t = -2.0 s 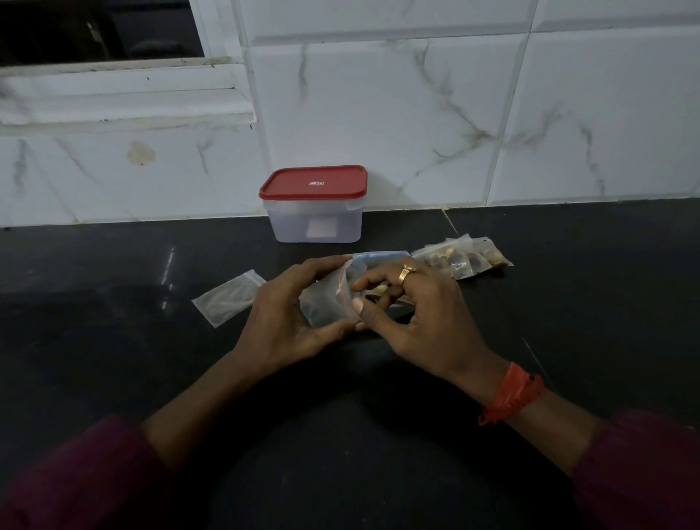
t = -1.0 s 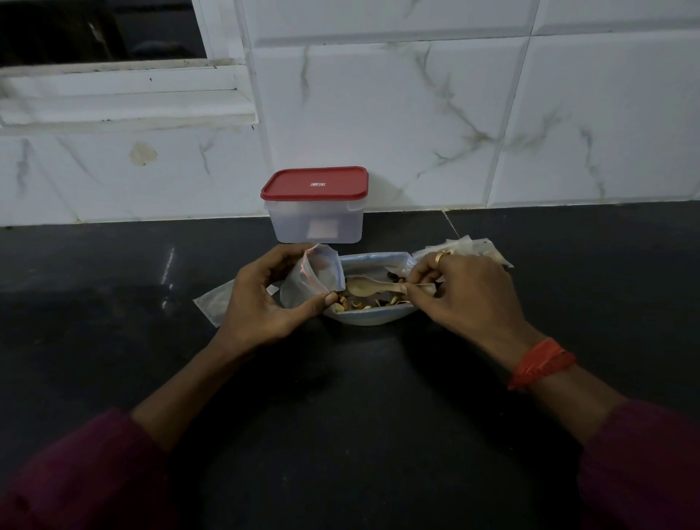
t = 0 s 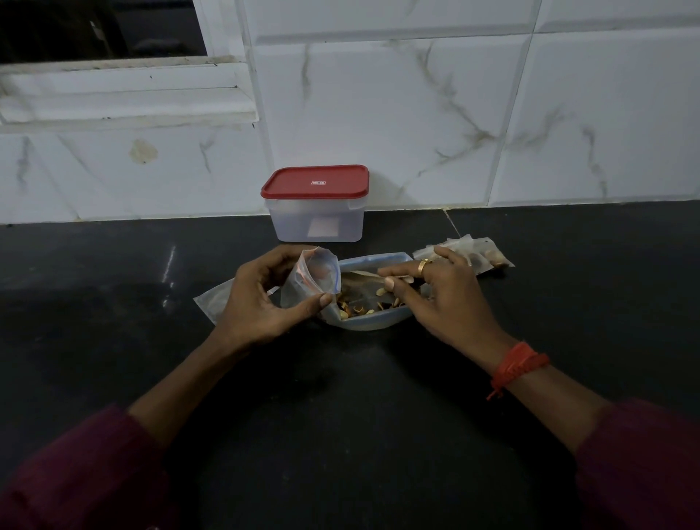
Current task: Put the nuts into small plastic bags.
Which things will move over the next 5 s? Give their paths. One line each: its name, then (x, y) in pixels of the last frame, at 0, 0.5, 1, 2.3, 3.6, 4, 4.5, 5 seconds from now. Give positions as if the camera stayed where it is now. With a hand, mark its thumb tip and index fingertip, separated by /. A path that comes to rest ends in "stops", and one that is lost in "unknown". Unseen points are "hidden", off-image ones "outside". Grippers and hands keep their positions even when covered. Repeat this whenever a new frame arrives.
small clear zip bag with red seal: (311, 281) (315, 289) (315, 294) (310, 288) (310, 289) (308, 286) (308, 278) (307, 277)
small wooden spoon: (377, 279) (374, 282) (377, 281) (369, 298) (387, 275) (363, 274) (371, 248) (372, 290)
left hand: (328, 296)/(320, 249) (328, 302)/(329, 268) (325, 310)/(331, 280) (316, 303)/(322, 274) (328, 304)/(324, 263) (335, 297)/(326, 263) (325, 286)/(317, 253) (326, 285)/(314, 253)
right hand: (388, 275)/(379, 265) (385, 286)/(373, 267) (395, 276)/(384, 268) (389, 287)/(375, 285) (422, 262)/(409, 261) (390, 265)/(378, 255) (409, 248)/(399, 237) (393, 277)/(389, 273)

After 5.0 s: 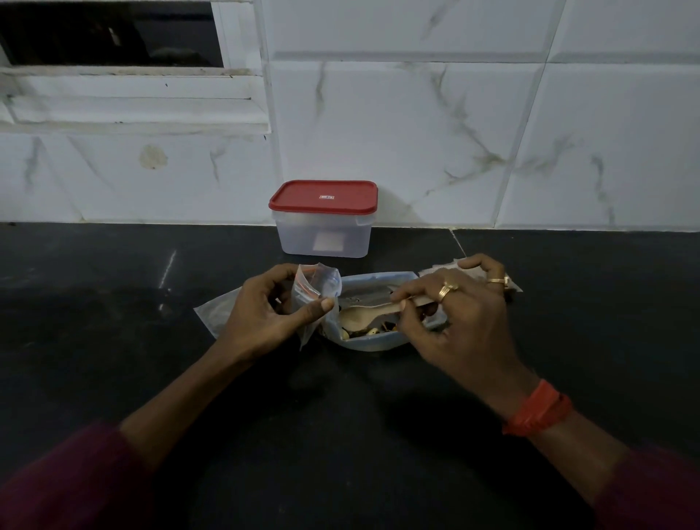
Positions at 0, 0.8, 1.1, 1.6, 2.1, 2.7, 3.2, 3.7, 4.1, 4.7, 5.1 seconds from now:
small wooden spoon: (380, 311) (388, 301) (391, 296) (388, 303) (380, 310) (376, 315) (376, 324) (383, 311) (379, 317) (384, 313) (391, 285)
right hand: (403, 299)/(398, 294) (411, 289)/(405, 284) (411, 293)/(407, 286) (408, 293)/(400, 284) (403, 298)/(391, 292) (395, 308)/(382, 299) (397, 313)/(387, 310) (417, 294)/(406, 294) (399, 303)/(388, 299) (415, 295)/(405, 293) (428, 276)/(416, 269)

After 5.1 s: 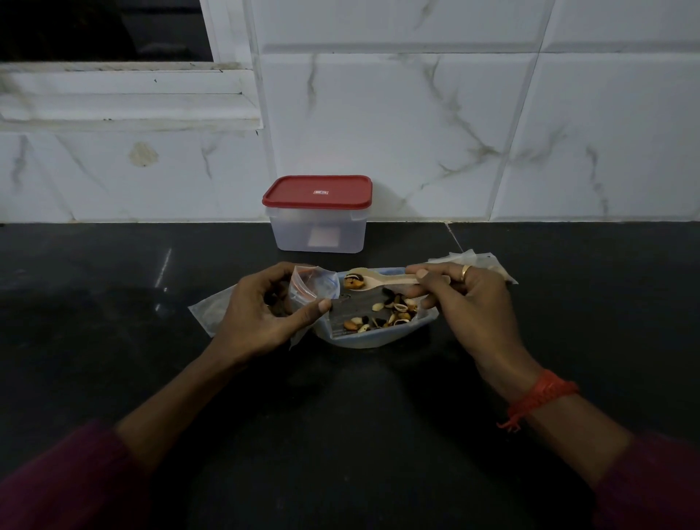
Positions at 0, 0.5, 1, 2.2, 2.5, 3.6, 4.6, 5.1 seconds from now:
small wooden spoon: (386, 280) (368, 278) (354, 282) (395, 276) (401, 279) (410, 288) (389, 309) (390, 289)
right hand: (423, 270)/(412, 263) (403, 277)/(392, 264) (382, 295)/(374, 273) (420, 274)/(409, 267) (422, 274)/(411, 267) (431, 272)/(419, 271) (412, 286)/(400, 289) (416, 285)/(407, 273)

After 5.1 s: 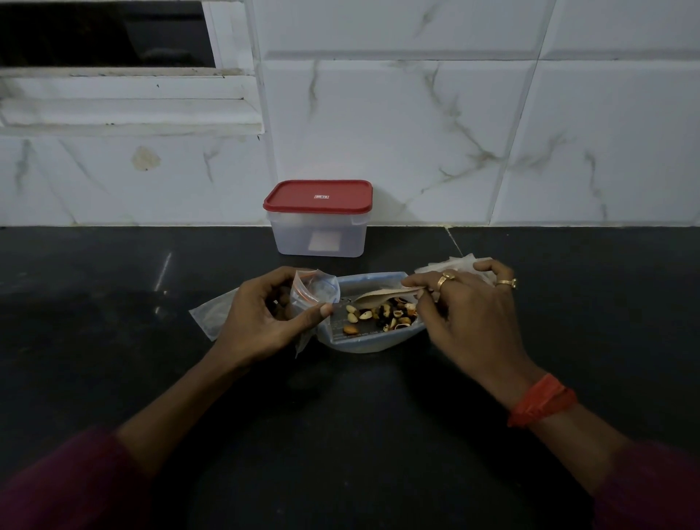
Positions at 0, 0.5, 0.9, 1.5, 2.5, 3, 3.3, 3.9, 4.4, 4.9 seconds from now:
small wooden spoon: (390, 294) (387, 300) (384, 305) (370, 323) (389, 302) (375, 272) (392, 307) (370, 301) (360, 308) (356, 310)
right hand: (416, 289)/(407, 277) (408, 292)/(397, 280) (406, 296)/(389, 287) (393, 309)/(371, 305) (431, 293)/(411, 305) (415, 278)/(397, 260) (410, 291)/(397, 288) (388, 309)/(368, 290) (385, 313)/(360, 294) (393, 311)/(359, 298)

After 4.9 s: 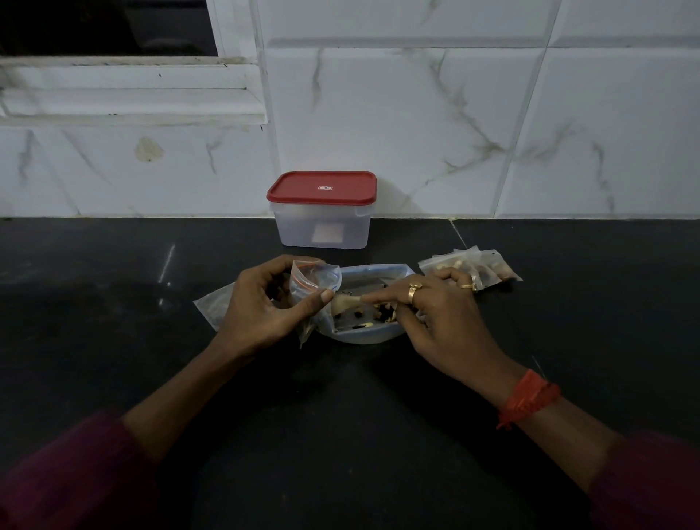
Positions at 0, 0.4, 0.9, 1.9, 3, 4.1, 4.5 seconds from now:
small wooden spoon: (360, 301) (360, 299) (358, 306) (372, 296) (369, 311) (385, 294) (376, 272)
left hand: (328, 291)/(323, 264) (332, 291)/(321, 263) (322, 283)/(314, 260) (324, 294)/(321, 265) (324, 294)/(322, 266) (328, 297)/(321, 266) (334, 304)/(328, 272)
right hand: (398, 302)/(363, 289) (387, 303)/(363, 286) (370, 301)/(358, 292) (397, 278)/(388, 277) (390, 299)/(373, 293) (412, 284)/(401, 280) (409, 269)/(395, 258)

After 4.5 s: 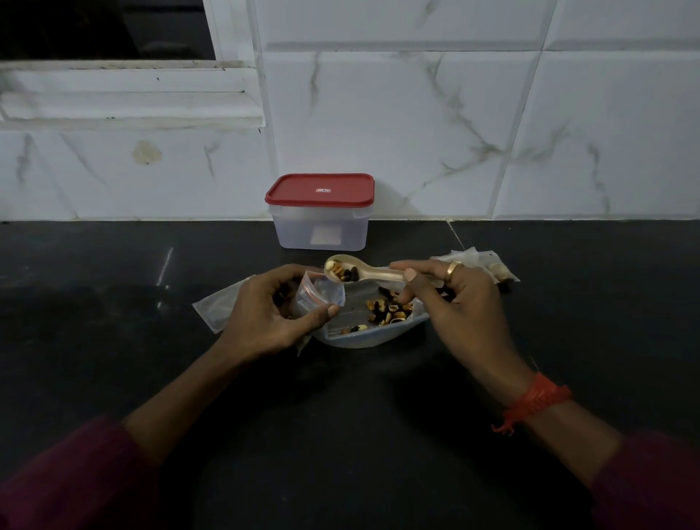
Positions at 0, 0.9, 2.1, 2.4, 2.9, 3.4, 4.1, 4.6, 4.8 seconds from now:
small wooden spoon: (374, 273) (403, 258) (392, 290) (390, 299) (393, 287) (374, 307) (366, 318) (364, 320) (368, 313)
left hand: (333, 306)/(327, 274) (325, 293)/(321, 269) stops
right hand: (407, 270)/(393, 260) (441, 251)/(425, 244) (414, 277)/(397, 270) (412, 285)/(394, 281) (418, 282)/(400, 268) (399, 298)/(379, 292) (392, 304)/(370, 312) (383, 307)/(362, 312) (401, 298)/(383, 317)

